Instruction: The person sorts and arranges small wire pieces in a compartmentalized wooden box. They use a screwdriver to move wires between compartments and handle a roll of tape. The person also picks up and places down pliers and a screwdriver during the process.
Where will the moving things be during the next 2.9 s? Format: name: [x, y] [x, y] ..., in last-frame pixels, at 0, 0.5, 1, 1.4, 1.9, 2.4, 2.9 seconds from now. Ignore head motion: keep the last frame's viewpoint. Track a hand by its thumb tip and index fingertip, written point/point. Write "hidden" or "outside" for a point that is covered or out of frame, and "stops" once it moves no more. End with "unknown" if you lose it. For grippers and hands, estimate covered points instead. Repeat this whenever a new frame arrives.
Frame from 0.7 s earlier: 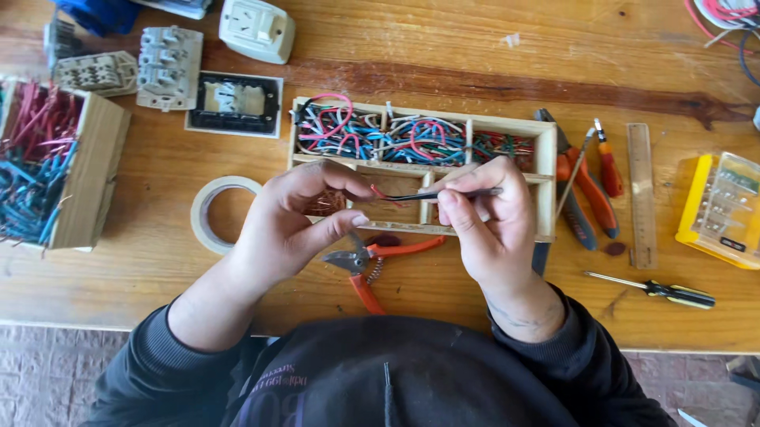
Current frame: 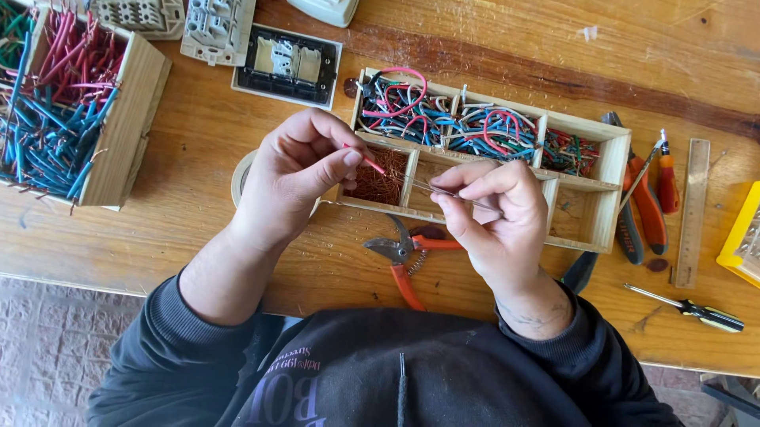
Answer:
metal tweezers: [457, 198] [451, 169] [430, 201] [430, 199] [429, 198] [426, 197] [424, 193]
left hand: [356, 157]/[350, 148] [360, 154]/[357, 142] [352, 171]/[341, 165] [356, 170]/[345, 166] [357, 171]/[344, 167] stops
right hand: [441, 197]/[472, 196] [465, 177]/[442, 149] [431, 205]/[423, 197] [428, 203]/[420, 193] [429, 200]/[421, 191] [429, 196]/[417, 187] [427, 192]/[417, 189]

